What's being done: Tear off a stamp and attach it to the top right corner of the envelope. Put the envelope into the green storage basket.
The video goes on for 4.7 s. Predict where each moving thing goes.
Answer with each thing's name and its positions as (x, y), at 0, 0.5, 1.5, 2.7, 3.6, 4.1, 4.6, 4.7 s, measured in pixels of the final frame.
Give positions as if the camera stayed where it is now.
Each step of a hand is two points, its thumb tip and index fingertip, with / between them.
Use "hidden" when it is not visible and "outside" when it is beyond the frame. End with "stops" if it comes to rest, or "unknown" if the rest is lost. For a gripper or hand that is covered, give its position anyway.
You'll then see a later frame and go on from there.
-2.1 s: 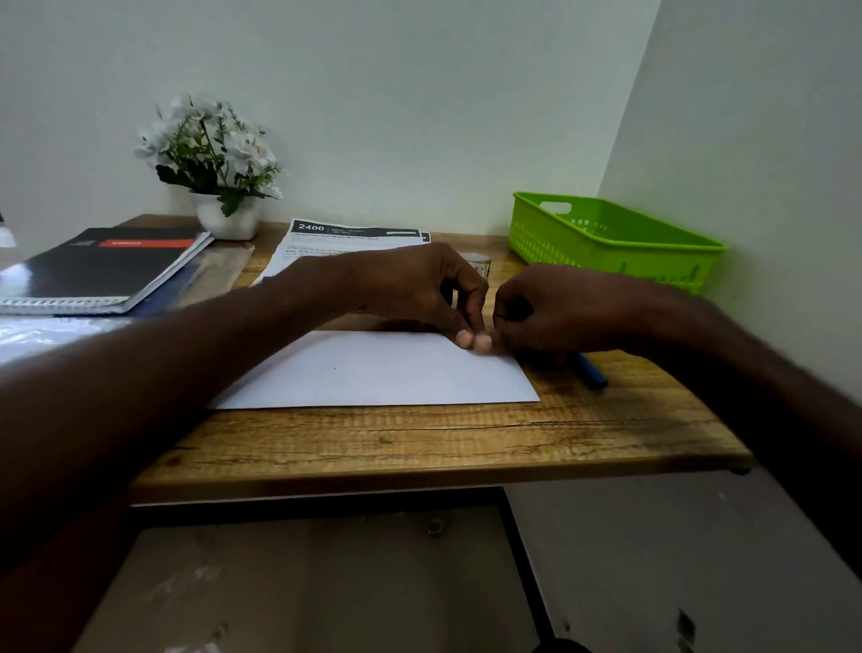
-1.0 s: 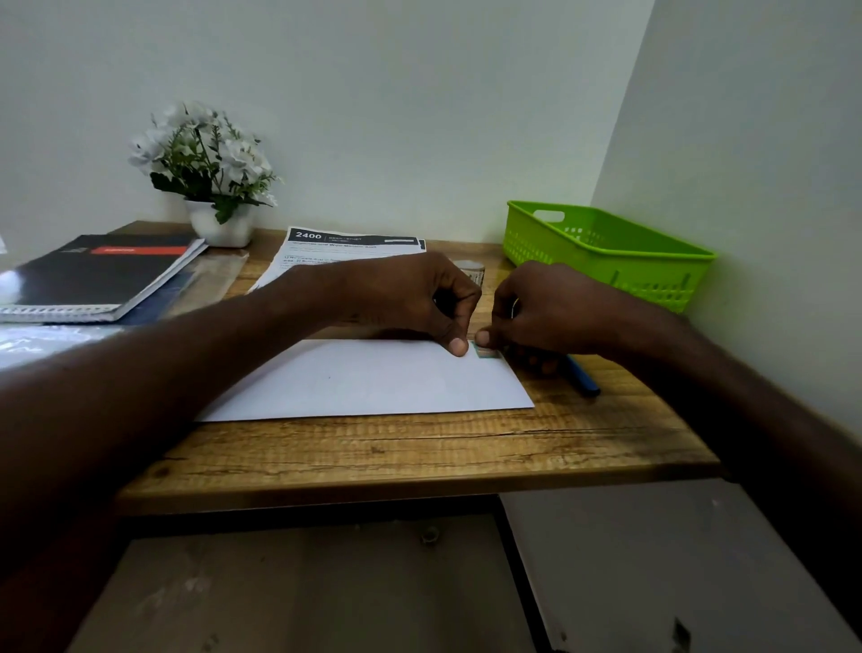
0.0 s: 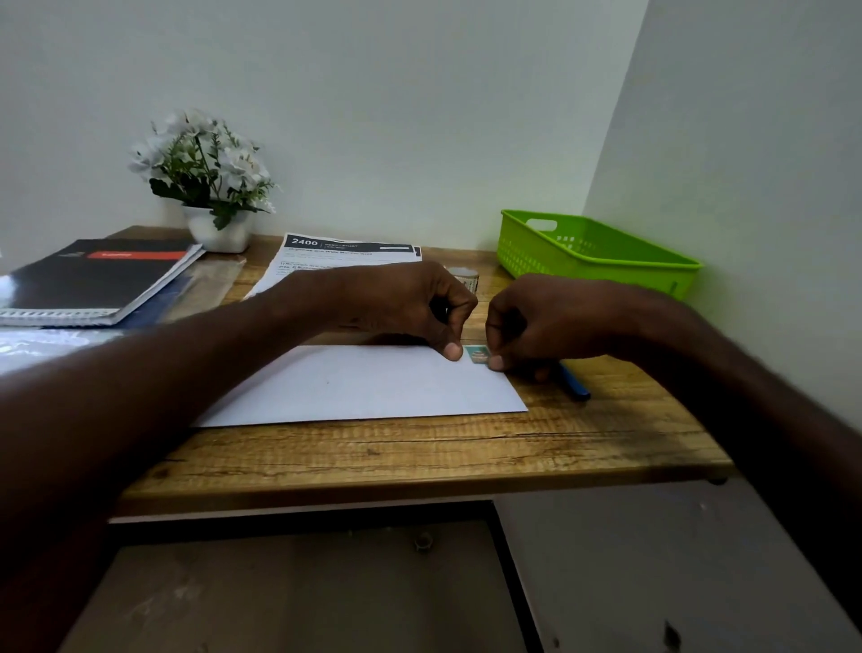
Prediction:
white envelope: (370, 384) (370, 384) (371, 387) (374, 377) (407, 159) (567, 101) (568, 227) (565, 239)
left hand: (459, 355)/(438, 339) (460, 354)/(439, 341) (459, 358)/(447, 345) (296, 292)/(302, 295) (258, 141)/(269, 140) (474, 28)/(471, 32) (510, 184)/(512, 182) (514, 202)/(509, 205)
right hand: (489, 362)/(496, 354) (509, 327)/(491, 339) (485, 330)/(492, 337) (385, 375)/(380, 339) (512, 157)/(503, 149) (634, 118)/(628, 99) (624, 258)/(615, 254) (613, 261)/(622, 255)

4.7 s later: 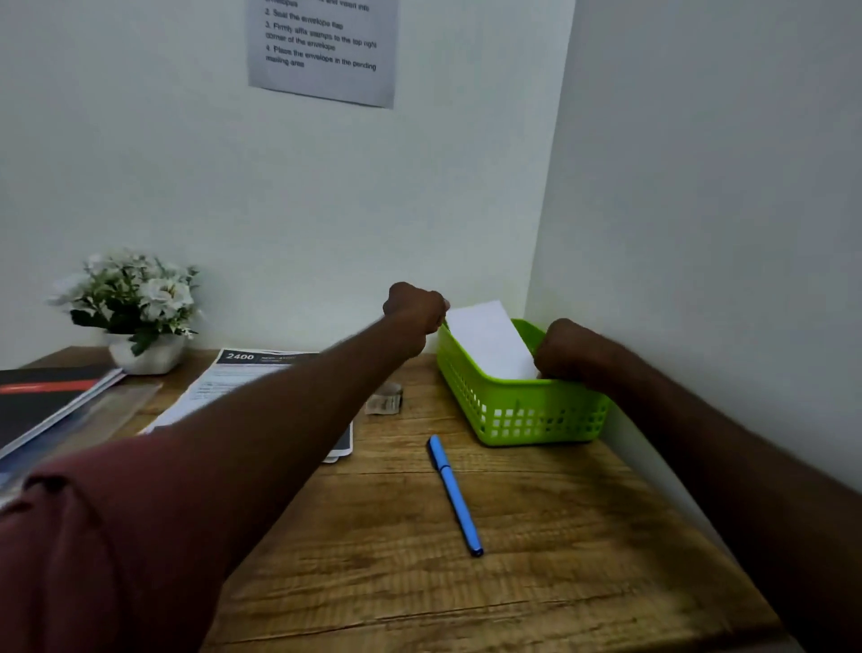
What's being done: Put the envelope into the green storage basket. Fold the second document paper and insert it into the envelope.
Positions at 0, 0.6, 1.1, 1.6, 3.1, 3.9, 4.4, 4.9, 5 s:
printed document numbered 2400: (232, 382) (232, 382) (232, 382) (232, 409) (212, 360) (212, 402) (234, 400) (247, 391) (247, 393)
left hand: (443, 314)/(439, 316) (420, 318)/(418, 328) (225, 347)/(206, 372) (247, 378)/(215, 369) (180, 294)/(192, 311) (186, 301)/(196, 322) (172, 313)/(196, 317) (188, 336)/(210, 334) (190, 319)/(209, 331)
right hand: (540, 370)/(547, 365) (513, 334)/(521, 320) (304, 374)/(304, 373) (261, 403)/(291, 415) (330, 289)/(376, 284) (315, 340)/(322, 295) (321, 327)/(326, 319) (333, 330)/(336, 322) (333, 330)/(336, 322)

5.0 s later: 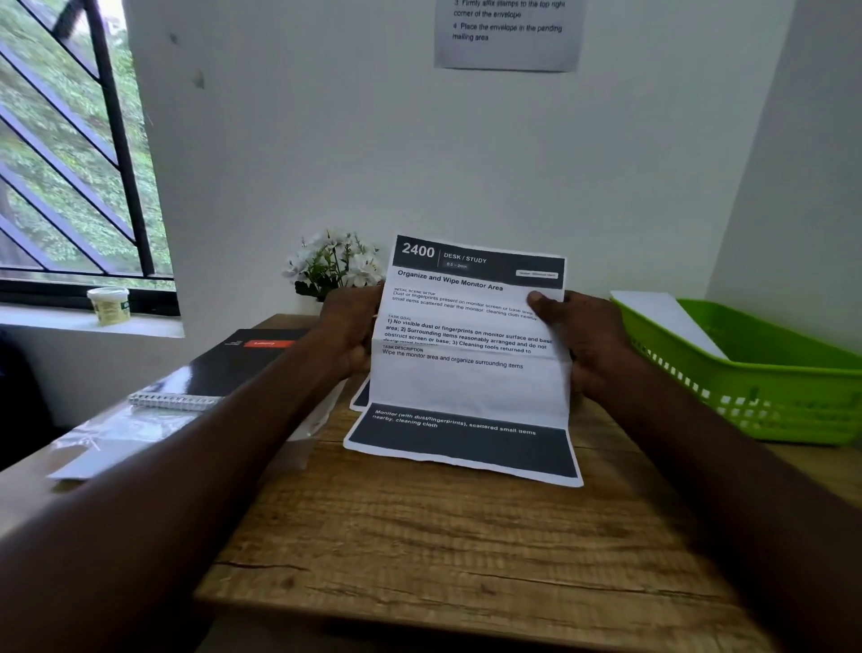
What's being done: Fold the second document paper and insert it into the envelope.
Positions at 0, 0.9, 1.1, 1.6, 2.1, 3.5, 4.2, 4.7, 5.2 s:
printed document numbered 2400: (470, 357) (460, 368) (460, 368) (466, 378) (471, 398) (460, 375) (459, 361) (470, 347) (464, 352)
left hand: (399, 289)/(408, 301) (384, 296)/(392, 286) (373, 264)/(389, 290) (421, 291)/(418, 280) (450, 299)/(449, 294) (402, 266)/(401, 267) (408, 279)/(409, 279) (413, 299)/(410, 291) (398, 294)/(406, 287)
right hand: (524, 304)/(522, 296) (559, 320)/(537, 298) (556, 319)/(537, 299) (501, 285)/(493, 289) (472, 306)/(470, 310) (500, 296)/(501, 300) (555, 272)/(550, 294) (519, 314)/(526, 303) (538, 309)/(527, 297)

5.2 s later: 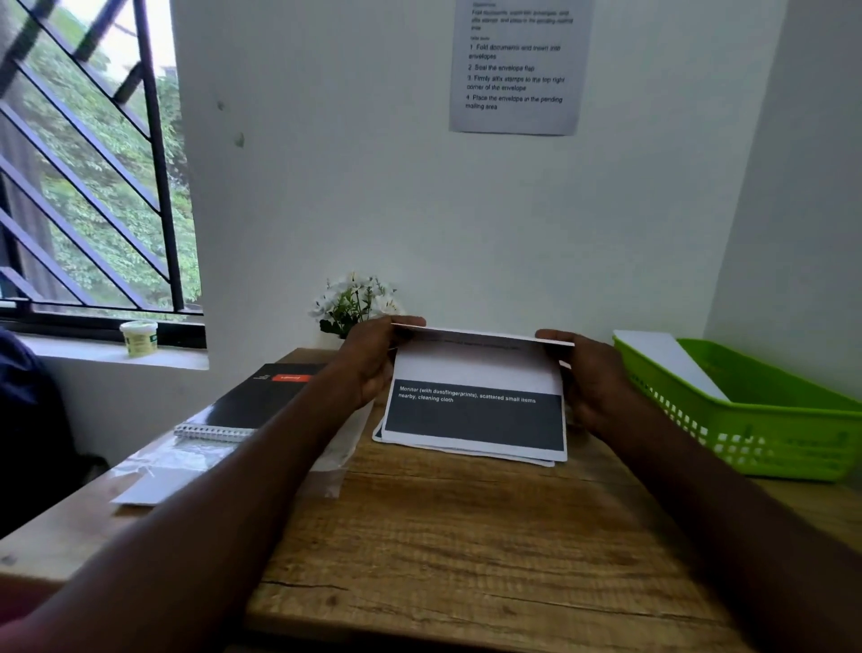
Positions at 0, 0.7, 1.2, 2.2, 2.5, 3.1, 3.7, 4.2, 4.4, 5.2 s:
printed document numbered 2400: (478, 386) (472, 367) (475, 381) (450, 351) (467, 366) (480, 352) (471, 335) (473, 371) (481, 371) (467, 353)
left hand: (417, 331)/(425, 325) (413, 314)/(417, 296) (445, 320)/(451, 294) (403, 297)/(397, 296) (420, 308)/(414, 304) (427, 328)/(427, 317) (405, 316)/(414, 315) (421, 319)/(432, 309) (445, 312)/(451, 309) (412, 307)/(416, 303)
right hand: (546, 346)/(535, 335) (559, 316)/(530, 304) (498, 337)/(494, 338) (564, 291)/(546, 310) (515, 333)/(519, 333) (530, 326)/(531, 322) (528, 339)/(527, 336) (545, 312)/(536, 309) (495, 335)/(492, 334) (525, 338)/(524, 343)

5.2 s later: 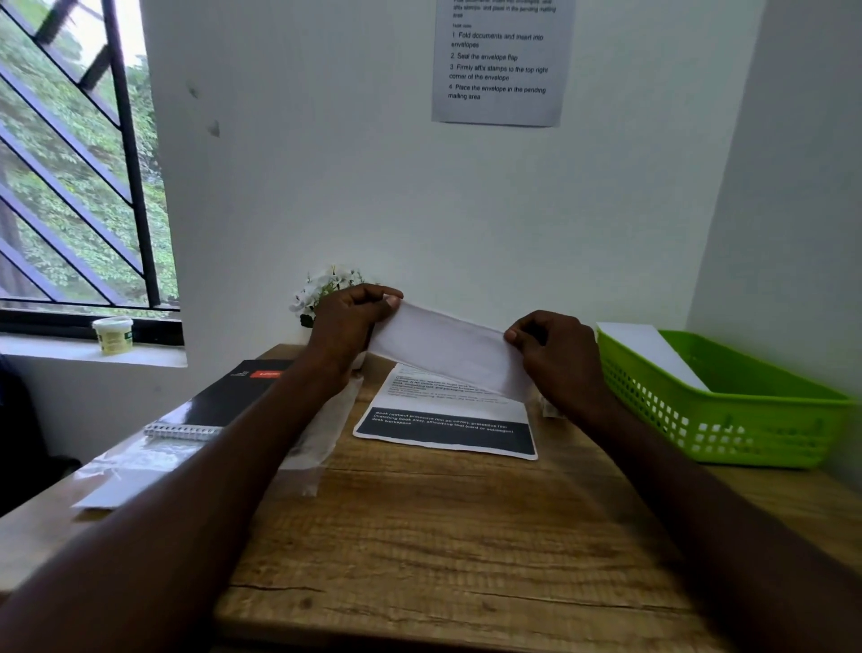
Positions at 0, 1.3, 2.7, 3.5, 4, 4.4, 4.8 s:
printed document numbered 2400: (451, 349) (462, 354) (481, 508) (462, 515) (455, 517) (475, 515) (451, 515)
left hand: (394, 302)/(399, 298) (403, 318)/(407, 321) (435, 475)/(420, 451) (434, 514)/(421, 453) (415, 521)/(370, 465) (445, 527)/(436, 470) (447, 502)/(429, 479)
right hand: (509, 332)/(509, 337) (527, 337)/(533, 319) (522, 461)/(509, 445) (502, 495)/(506, 440) (525, 514)/(520, 466) (520, 510)/(545, 459) (541, 484)/(588, 434)

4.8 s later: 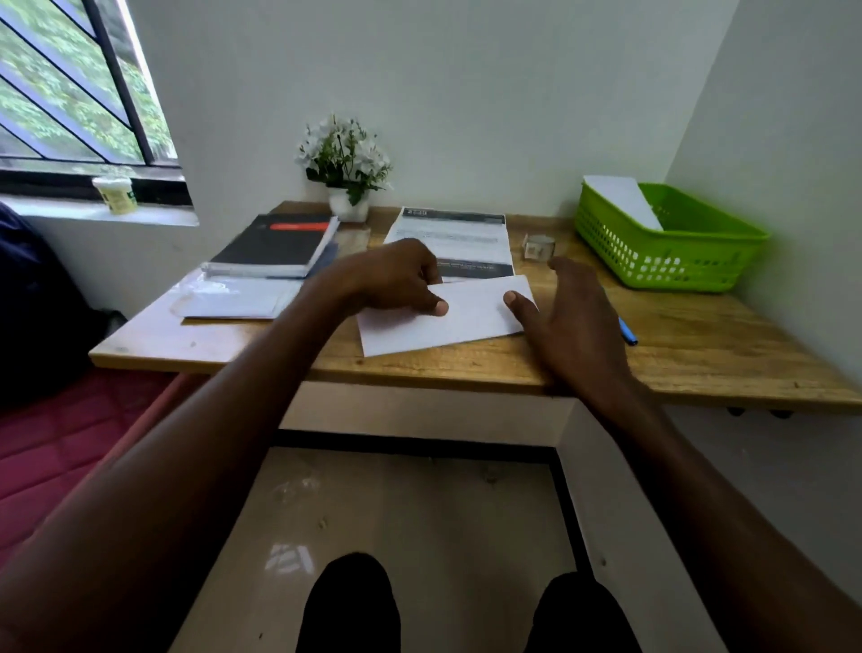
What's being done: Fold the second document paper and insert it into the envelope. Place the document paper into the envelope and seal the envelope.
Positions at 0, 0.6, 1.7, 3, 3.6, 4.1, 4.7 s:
printed document numbered 2400: (448, 316) (432, 218) (422, 246) (422, 246) (422, 246) (422, 246) (440, 237)
white envelope: (236, 302) (236, 302) (214, 293) (151, 183) (479, 252) (488, 251) (369, 278)
left hand: (445, 308)/(432, 295) (345, 211)/(348, 208) (238, 253)/(249, 247) (234, 227)/(239, 243) (429, 161)/(448, 209) (422, 173)/(434, 184) (389, 199)/(390, 212)
right hand: (514, 294)/(554, 261) (448, 208)/(457, 178) (214, 317)/(229, 297) (326, 148)/(326, 122) (449, 137)/(445, 146) (445, 196)/(454, 196) (420, 249)/(452, 237)

